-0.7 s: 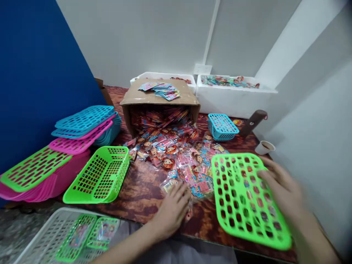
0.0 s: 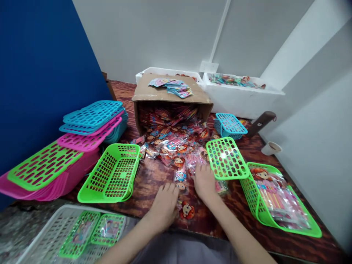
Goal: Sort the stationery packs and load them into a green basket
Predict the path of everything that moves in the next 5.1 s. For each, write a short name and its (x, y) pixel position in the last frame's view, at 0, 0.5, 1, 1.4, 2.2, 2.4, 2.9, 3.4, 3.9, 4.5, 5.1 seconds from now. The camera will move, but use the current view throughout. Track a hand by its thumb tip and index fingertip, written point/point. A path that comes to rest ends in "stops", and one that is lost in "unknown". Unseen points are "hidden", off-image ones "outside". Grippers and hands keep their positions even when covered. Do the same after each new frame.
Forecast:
bunch of stationery packs: hidden (182, 185) (183, 200) (195, 215) (178, 217) (174, 213) (178, 216) (181, 216) (176, 205) (179, 208) (184, 208)
stationery pack with yellow and pink pens: hidden (224, 200) (208, 196) (221, 197) stops
pink stationery pack: hidden hidden hidden hidden (171, 181) (172, 176) (175, 184) (168, 187) (168, 187) (168, 187) (200, 214)
left hand: (176, 207)/(179, 196) (181, 180)/(176, 181) (183, 208)/(188, 194) (182, 206)/(191, 195) (164, 213)/(168, 217) (156, 212)/(160, 217) (165, 214)/(168, 216) (165, 212)/(169, 216) (161, 212)/(167, 213) (163, 212)/(171, 211) (171, 216)/(178, 218)
right hand: (195, 176)/(196, 166) (226, 173)/(222, 173) (209, 191)/(205, 182) (198, 199)/(192, 201) (179, 175)/(179, 173) (180, 178)/(178, 174) (183, 183)/(182, 181) (178, 163)/(180, 164) (184, 200)/(184, 201) (190, 208)/(185, 206) (200, 202)/(196, 184)

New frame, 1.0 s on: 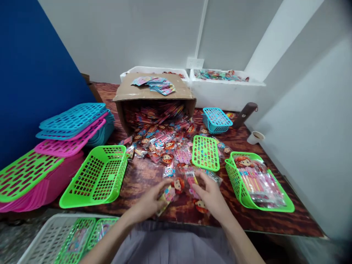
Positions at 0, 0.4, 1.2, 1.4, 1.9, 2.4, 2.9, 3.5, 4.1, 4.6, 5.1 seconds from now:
bunch of stationery packs: (169, 194) (180, 207) (165, 211) (162, 208) (165, 210) (168, 210) (164, 200) (166, 203) (172, 202) (176, 201) (176, 212)
stationery pack with yellow and pink pens: (195, 188) (206, 187) stops
pink stationery pack: hidden hidden (148, 176) (151, 172) (154, 179) (147, 182) (147, 182) (147, 182) (177, 204) (172, 195) hidden
left hand: (169, 201)/(174, 188) (169, 200)/(177, 189) (152, 209)/(155, 212) (143, 209)/(148, 213) (153, 209)/(156, 211) (153, 208)/(156, 211) (148, 208)/(154, 208) (150, 208)/(158, 206) (159, 211)/(166, 212) (162, 215)/(166, 217) (158, 216)/(162, 217)
right hand: (192, 182)/(188, 175) (183, 191)/(179, 194) (166, 170)/(167, 169) (168, 173)/(166, 170) (171, 178)/(170, 176) (166, 159)/(168, 160) (172, 194)/(171, 195) (178, 201)/(173, 200) (186, 194)/(182, 178) (183, 199)/(180, 195) (194, 220)/(179, 197)

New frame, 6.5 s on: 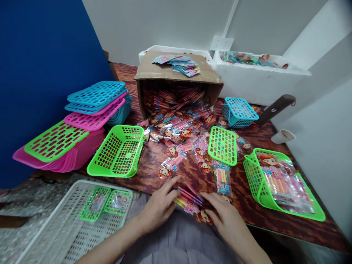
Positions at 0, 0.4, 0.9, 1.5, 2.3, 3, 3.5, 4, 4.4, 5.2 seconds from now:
bunch of stationery packs: (190, 199) (190, 199) (191, 197) (191, 196) (191, 198) (190, 193) (189, 198) (195, 205) (187, 207) (179, 213)
pink stationery pack with red-haired doll: (171, 166) (171, 166) (171, 166) (171, 166) (171, 166) (171, 166) (171, 166) (171, 166) (171, 166) (159, 198)
pink stationery pack with doll: (180, 149) (180, 149) (180, 149) (180, 149) (180, 149) (180, 149) (180, 149) (180, 149) (175, 149) (182, 165)
left hand: (170, 202)/(180, 198) (174, 196)/(181, 195) (176, 194)/(180, 195) (178, 194)/(181, 193) (177, 194)/(179, 192) (179, 194)/(182, 182) (176, 194)/(180, 183) (184, 201)/(189, 197) (167, 202)/(177, 198) (166, 211)/(170, 210)
right hand: (210, 209)/(198, 196) (207, 207)/(196, 194) (209, 206)/(200, 191) (209, 205)/(198, 195) (207, 206)/(196, 196) (207, 204)/(198, 193) (207, 206)/(196, 195) (195, 193)/(190, 192) (171, 157)/(174, 156) (189, 173)/(188, 172)

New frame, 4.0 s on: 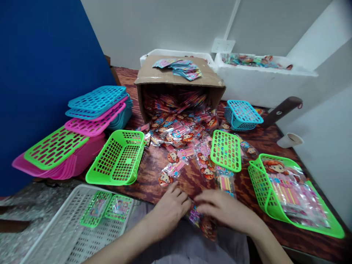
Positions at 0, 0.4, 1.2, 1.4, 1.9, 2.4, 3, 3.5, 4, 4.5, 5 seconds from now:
bunch of stationery packs: (198, 216) (189, 218) (181, 225) (178, 224) (173, 220) (187, 225) (171, 214) (168, 232) (170, 214) (172, 200) (176, 209)
pink stationery pack with red-haired doll: (172, 171) (172, 171) (160, 213) (168, 210) (168, 210) (168, 210) (168, 210) (168, 210) (157, 189) (167, 179) (161, 190)
pink stationery pack with doll: (182, 154) (176, 154) (184, 172) (190, 173) (202, 183) (188, 170) (186, 188) (174, 209) hidden hidden hidden
left hand: (186, 210)/(192, 206) (168, 212)/(179, 208) (167, 223)/(171, 221) unknown
right hand: (198, 203)/(192, 201) (172, 163)/(175, 162) (191, 180)/(190, 178) (197, 180)/(196, 168) (222, 178)/(222, 176) (191, 175)/(191, 173) (199, 185)/(191, 185) (189, 197)/(180, 204) (180, 186)/(173, 183) (187, 177)/(182, 172) (182, 187)/(180, 188)

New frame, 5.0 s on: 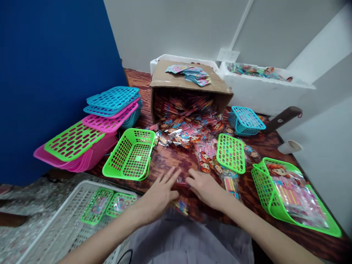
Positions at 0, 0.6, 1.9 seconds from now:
bunch of stationery packs: (186, 205) (197, 200) (194, 193)
pink stationery pack with red-haired doll: (183, 181) (204, 182) hidden
left hand: (172, 200)/(173, 200) (186, 202)/(185, 202) (180, 195)/(188, 191)
right hand: (191, 185)/(189, 186) (210, 192)/(201, 174) (195, 206)/(193, 185)

